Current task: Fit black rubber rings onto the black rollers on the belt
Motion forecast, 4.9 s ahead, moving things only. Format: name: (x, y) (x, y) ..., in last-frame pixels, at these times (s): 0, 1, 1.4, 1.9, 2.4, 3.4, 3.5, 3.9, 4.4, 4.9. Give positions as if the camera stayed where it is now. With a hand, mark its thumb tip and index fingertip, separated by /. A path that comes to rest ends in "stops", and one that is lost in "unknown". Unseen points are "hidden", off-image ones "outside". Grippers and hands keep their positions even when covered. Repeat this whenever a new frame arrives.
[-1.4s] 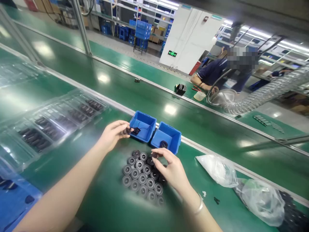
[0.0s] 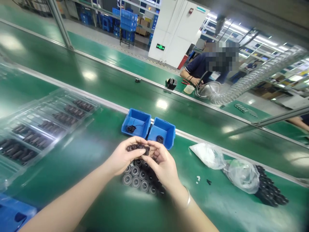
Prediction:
bunch of black rubber rings: (137, 149) (157, 179) (152, 163) (149, 163) (149, 163) (148, 165) (148, 165) (148, 165) (148, 167) (143, 156)
black rubber ring: hidden (167, 179) (173, 175) (169, 174) (169, 174) (169, 174) (169, 174) hidden hidden hidden
left hand: (145, 151)/(146, 144) (161, 173)/(168, 171) (157, 167)/(159, 161) (155, 166)/(157, 159) (154, 167)/(156, 158) (155, 169)/(157, 161) (154, 169)/(157, 161) (154, 170)/(157, 161) (155, 173)/(157, 163) (150, 159)/(150, 152)
right hand: (144, 157)/(147, 143) (167, 181)/(167, 176) (172, 178)/(169, 170) (168, 177)/(165, 169) (167, 176)/(165, 168) (167, 175)/(164, 169) (167, 175)/(164, 169) (170, 179)/(169, 169) (161, 170)/(159, 165) (158, 173)/(153, 165)

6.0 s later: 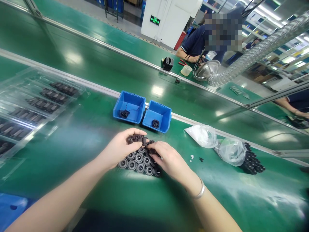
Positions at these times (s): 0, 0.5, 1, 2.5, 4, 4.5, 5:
bunch of black rubber rings: (137, 139) (135, 139) (137, 140) (129, 140) (113, 118) (115, 122) (127, 131)
black rubber ring: hidden hidden hidden (145, 142) (156, 149) (144, 147) hidden
left hand: (143, 143)/(146, 135) (140, 142)/(145, 134) (143, 144)/(146, 136) (141, 138)/(142, 142) (115, 116)/(114, 111) (115, 123)/(120, 117) (128, 132)/(130, 124)
right hand: (153, 154)/(146, 149) (153, 154)/(146, 149) (152, 152)/(151, 142) (150, 142)/(147, 139) (155, 152)/(152, 147) (144, 151)/(140, 145) (133, 148)/(138, 130)

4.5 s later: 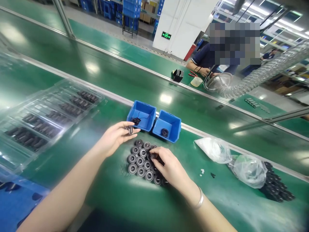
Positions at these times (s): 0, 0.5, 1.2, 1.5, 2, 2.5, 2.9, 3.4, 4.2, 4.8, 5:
bunch of black rubber rings: (129, 130) (140, 138) (137, 140) (133, 135) (134, 136) (136, 140) (129, 134) (124, 129) (136, 139) (140, 143) (140, 144)
black rubber ring: hidden hidden hidden hidden hidden hidden hidden hidden (149, 142) (167, 172) (168, 171)
left hand: (130, 130)/(134, 125) (141, 139)/(143, 132) (143, 142)/(142, 137) (140, 137)/(138, 133) (136, 134)/(139, 132) (141, 144)/(143, 133) (137, 139)/(137, 132) (130, 129)/(132, 127) (141, 142)/(145, 136) (142, 142)/(147, 137) (143, 143)/(148, 138)
right hand: (154, 159)/(150, 153) (144, 155)/(150, 138) (152, 144)/(151, 141) (147, 154)/(142, 148) (145, 155)/(139, 149) (143, 145)/(144, 134) (145, 141)/(145, 138) (136, 152)/(131, 147) (149, 148)/(151, 140) (168, 176)/(163, 169) (168, 175)/(164, 168)

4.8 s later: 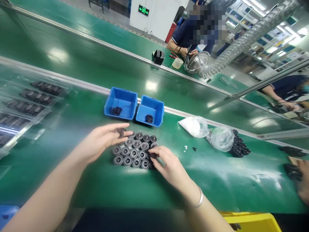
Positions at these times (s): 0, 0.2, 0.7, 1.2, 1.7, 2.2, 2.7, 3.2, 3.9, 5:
bunch of black rubber rings: (121, 132) (121, 133) (120, 132) (130, 143) (126, 139) (125, 137) (125, 137) (129, 140) (118, 127) hidden
black rubber ring: hidden hidden hidden hidden (145, 138) (144, 154) (143, 153) hidden hidden hidden
left hand: (122, 131)/(129, 125) (124, 132)/(130, 126) (123, 131)/(129, 125) (134, 147)/(138, 132) (132, 145)/(135, 137) (129, 137)/(134, 131) (127, 137)/(133, 130) (132, 145)/(136, 136) (123, 130)/(122, 124) (121, 133)/(123, 121)
right hand: (154, 159)/(149, 153) (154, 158)/(149, 152) (155, 157)/(149, 152) (134, 152)/(137, 138) (143, 144)/(143, 139) (145, 158)/(139, 152) (145, 157)/(138, 151) (144, 149)/(144, 134) (139, 151)/(133, 148) (134, 144)/(132, 142)

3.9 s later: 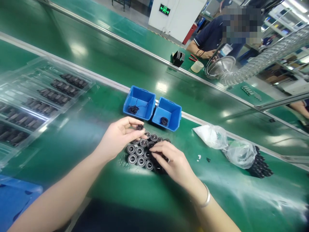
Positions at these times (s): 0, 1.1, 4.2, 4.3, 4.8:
bunch of black rubber rings: hidden hidden hidden (128, 185) (156, 193)
right hand: (156, 154)/(151, 150) (152, 146)/(150, 144) (185, 181)/(180, 181) (178, 187)/(174, 185) (173, 212)/(168, 192)

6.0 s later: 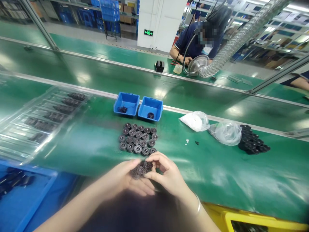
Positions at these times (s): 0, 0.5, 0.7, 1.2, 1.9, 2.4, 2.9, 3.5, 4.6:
bunch of black rubber rings: (142, 169) (123, 166) (112, 162) (102, 157) (104, 154) (104, 153) (118, 159) (130, 164) (138, 166)
black rubber ring: hidden (140, 158) (129, 139) (120, 135) (119, 136) (119, 136) hidden hidden hidden
left hand: (144, 161)/(152, 171) (133, 176)/(131, 165) (122, 167)/(119, 163) (112, 158)/(109, 153) (112, 156)/(110, 151) (111, 153)/(110, 151) (124, 162)/(124, 158) (138, 168)/(138, 165) (142, 171)/(147, 158)
right hand: (145, 174)/(146, 163) (137, 162)/(138, 158) (131, 142)/(128, 139) (122, 138)/(116, 135) (121, 139)/(114, 136) (120, 139)/(116, 135) (124, 167)/(124, 157) (155, 152)/(150, 148) (158, 150)/(155, 147)

